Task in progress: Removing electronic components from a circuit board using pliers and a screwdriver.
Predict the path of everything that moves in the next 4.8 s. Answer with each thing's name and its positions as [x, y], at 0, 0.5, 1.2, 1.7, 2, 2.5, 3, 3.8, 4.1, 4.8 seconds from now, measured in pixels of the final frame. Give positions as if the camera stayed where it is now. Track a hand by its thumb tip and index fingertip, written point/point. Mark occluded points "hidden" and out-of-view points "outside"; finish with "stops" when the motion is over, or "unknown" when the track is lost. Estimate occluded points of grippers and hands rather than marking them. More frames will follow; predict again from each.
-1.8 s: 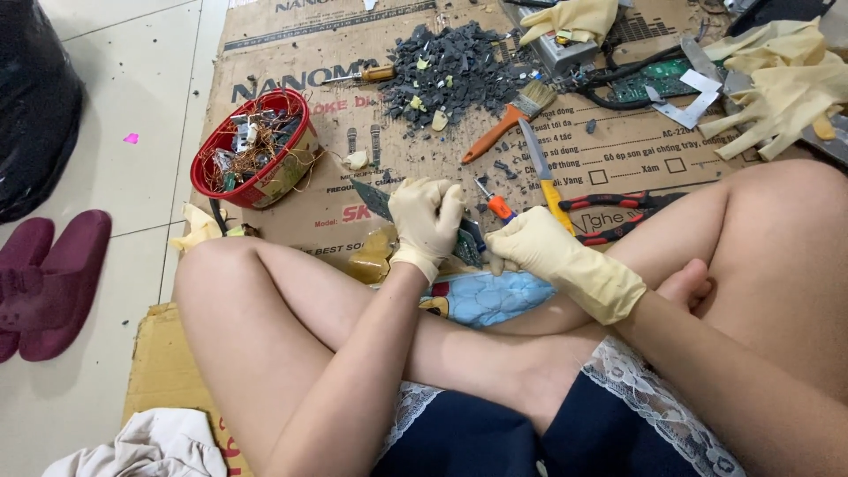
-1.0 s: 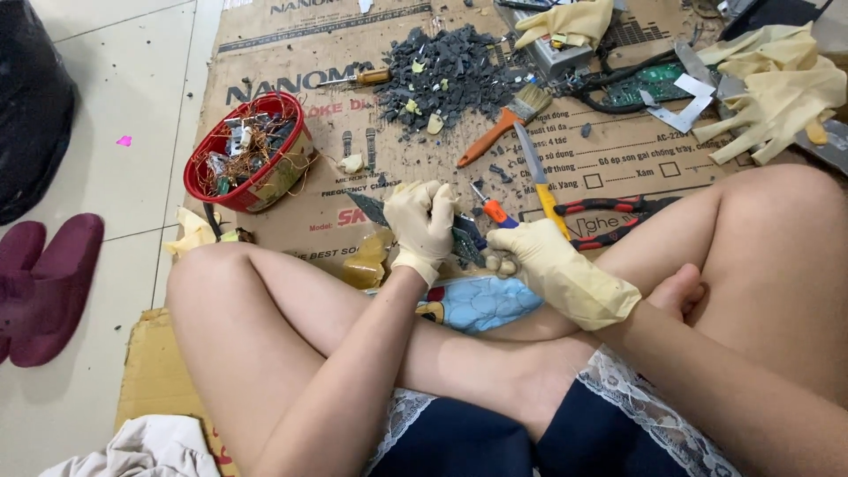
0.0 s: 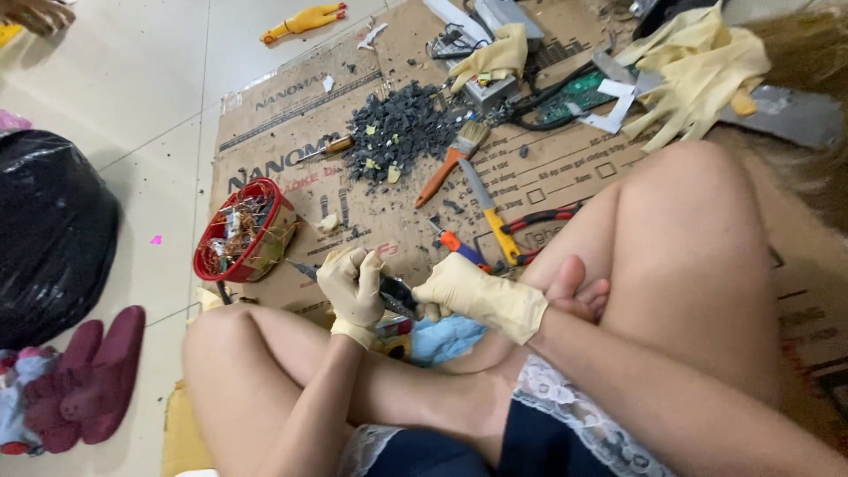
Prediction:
green circuit board with dark components: [388, 293] [387, 279] [416, 263] [411, 266] [403, 281] [395, 272] [406, 277] [337, 266] [334, 266] [356, 266]
yellow-handled knife: [489, 211] [489, 211] [489, 211] [489, 211] [489, 211] [489, 211] [489, 211] [477, 209] [461, 192] [405, 272]
left hand: [375, 249]/[377, 282] [364, 245]/[382, 268] [406, 220]/[415, 251] [395, 224]/[396, 254] [386, 235]/[381, 271] [368, 233]/[368, 268] [369, 232]/[371, 270] [300, 235]/[332, 251] [291, 240]/[326, 250] [318, 230]/[346, 252]
right hand: [408, 300]/[422, 316] [408, 266]/[423, 286] [439, 251]/[440, 273] [441, 267]/[441, 287] [426, 291]/[438, 311] [416, 259]/[429, 275] [440, 259]/[445, 281] [457, 217]/[482, 222] [456, 206]/[473, 203] [404, 245]/[423, 304]

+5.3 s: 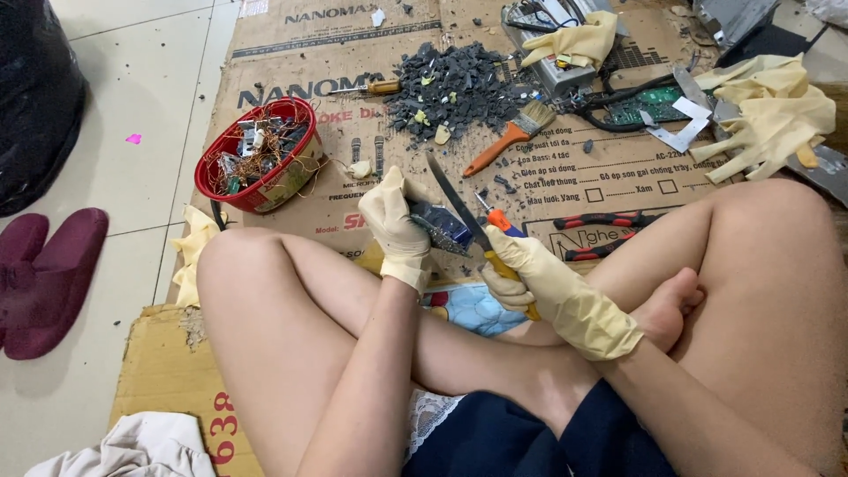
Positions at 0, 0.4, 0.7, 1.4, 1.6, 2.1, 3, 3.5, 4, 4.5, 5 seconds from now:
yellow-handled knife: [484, 242] [484, 241] [484, 240] [480, 220] [490, 232] [483, 241] [479, 237] [466, 227] [532, 220] [472, 223] [481, 215]
left hand: [393, 170]/[426, 197] [385, 169]/[431, 197] [387, 169]/[432, 198] [387, 172]/[435, 202] [382, 169]/[431, 199] [395, 172]/[434, 197] [399, 177]/[380, 141] [392, 177]/[384, 147] [391, 176]/[398, 156] [400, 175]/[412, 166] [412, 177]/[419, 172]
right hand: [500, 225]/[500, 278] [496, 219]/[502, 271] [493, 217]/[498, 269] [485, 223]/[484, 232] [501, 213]/[483, 242] [496, 231]/[490, 261] [491, 233]/[483, 258] [479, 244]/[482, 235] [506, 211]/[496, 241] [459, 239]/[479, 273] [467, 229]/[487, 253]

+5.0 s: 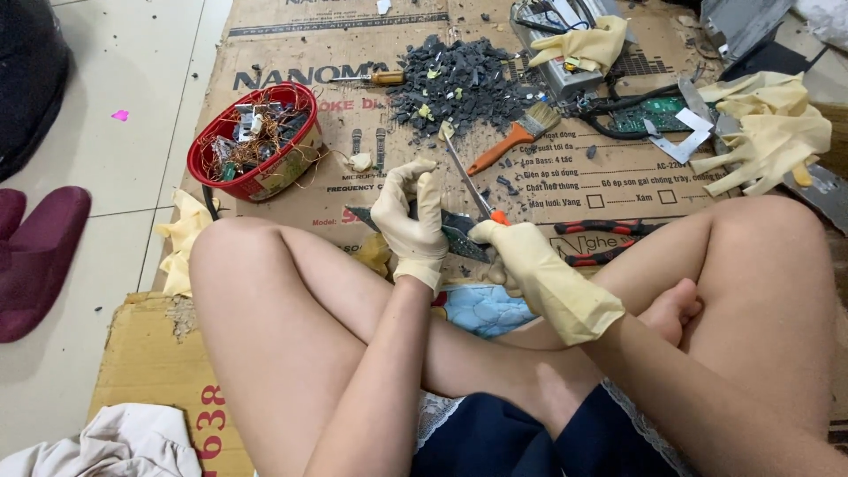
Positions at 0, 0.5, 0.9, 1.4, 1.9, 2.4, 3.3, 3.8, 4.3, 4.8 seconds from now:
green circuit board with dark components: [453, 232] [449, 228] [447, 225] [474, 220] [490, 226] stops
yellow-handled knife: [489, 215] [498, 238] [542, 236] [591, 223] [560, 226] [535, 243] [503, 226] [506, 222] [528, 232] [554, 232]
left hand: [424, 172]/[430, 168] [411, 168]/[424, 169] [404, 163]/[423, 170] [519, 192]/[497, 200] [540, 250]/[531, 234] [502, 243]/[508, 247] [489, 215]/[500, 239] [491, 218]/[500, 233] [491, 219]/[511, 236] [484, 211]/[507, 229]
right hand: [474, 228]/[493, 253] [471, 263]/[480, 266] [515, 240]/[513, 264] [566, 214]/[543, 255] [534, 219]/[537, 265] [510, 236]/[525, 258] [513, 234]/[512, 211] [510, 227]/[504, 203] [520, 224]/[515, 221] [567, 193]/[552, 250]

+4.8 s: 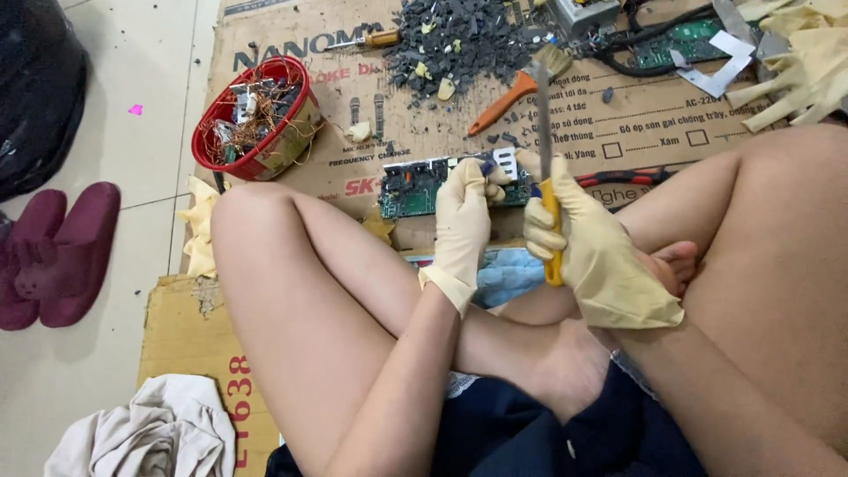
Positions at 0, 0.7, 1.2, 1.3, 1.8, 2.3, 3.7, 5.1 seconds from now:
green circuit board with dark components: [437, 186] [437, 186] [437, 186] [437, 186] [437, 186] [451, 192] [467, 162] [457, 165]
yellow-handled knife: [547, 182] [516, 176] [532, 165] [543, 167] [548, 181] [579, 198] [578, 128] [578, 128]
left hand: [472, 165]/[497, 182] [483, 155]/[503, 181] [426, 151]/[444, 155] [317, 95]/[329, 97] [440, 128]/[400, 96] [524, 198]/[509, 162] [476, 156]/[477, 132] [465, 190]/[458, 154]
right hand: [561, 136]/[547, 201] [581, 211]/[571, 202] [564, 177]/[554, 187] [593, 189]/[584, 185] [557, 165]/[536, 171] [589, 181]/[576, 187] [472, 172]/[470, 170] [521, 169]/[502, 173]

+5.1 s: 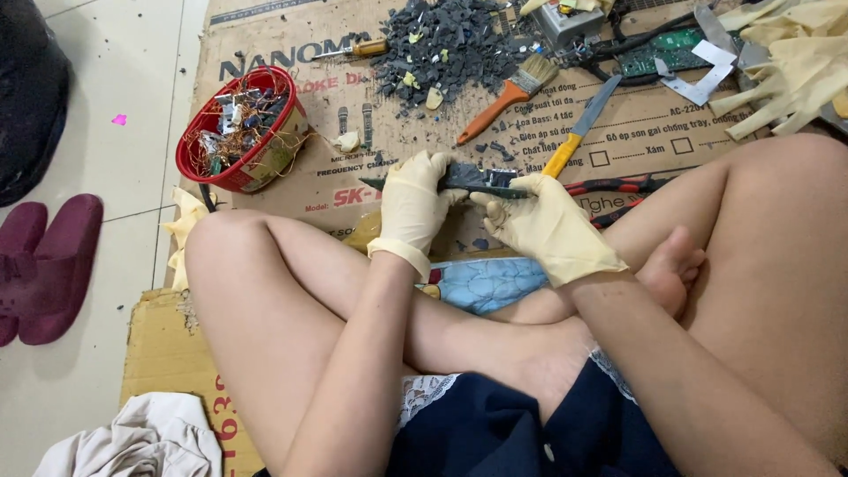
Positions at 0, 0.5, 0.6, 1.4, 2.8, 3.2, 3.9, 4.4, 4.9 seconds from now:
green circuit board with dark components: [453, 180] [459, 160] [458, 158] [458, 170] [422, 164] [443, 199] [458, 200] [423, 196] [418, 198]
orange and blue screwdriver: hidden hidden hidden hidden [487, 190] [498, 181] [544, 192] [530, 175] [512, 170]
left hand: [461, 199]/[453, 163] [464, 176]/[448, 145] [461, 172]/[444, 143] [457, 191]/[445, 155] [420, 180]/[435, 156] [435, 209]/[443, 205] [479, 222]/[464, 201] [459, 179]/[441, 199] [454, 188]/[437, 202]
right hand: [518, 178]/[498, 181] [551, 130]/[512, 155] [562, 124]/[504, 159] [521, 157]/[515, 154] [488, 209]/[490, 183] [525, 184]/[535, 179] [549, 204]/[555, 199] [548, 200]/[544, 186] [528, 198]/[516, 196]

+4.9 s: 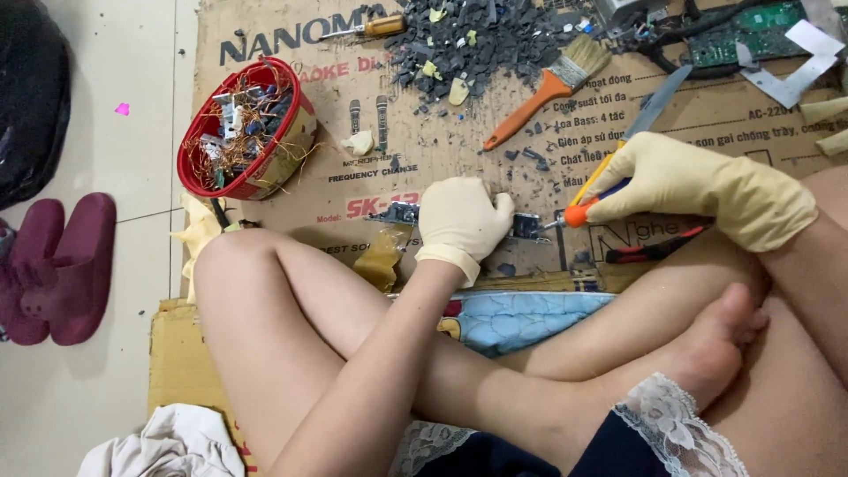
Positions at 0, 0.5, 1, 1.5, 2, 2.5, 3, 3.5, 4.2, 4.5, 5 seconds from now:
orange and blue screwdriver: [582, 212] [596, 213] [590, 224] [573, 224] [571, 241] [594, 232] [584, 226] [565, 228] [568, 254] [595, 240] [588, 242]
right hand: [595, 221]/[579, 211] [610, 221]/[602, 206] [609, 231]/[605, 214] [583, 228]/[589, 208] [570, 246]/[582, 234] [603, 244]/[607, 224] [591, 237]/[596, 216] [567, 232]/[575, 219] [559, 260]/[579, 261] [595, 252]/[613, 242] [588, 235]/[601, 259]

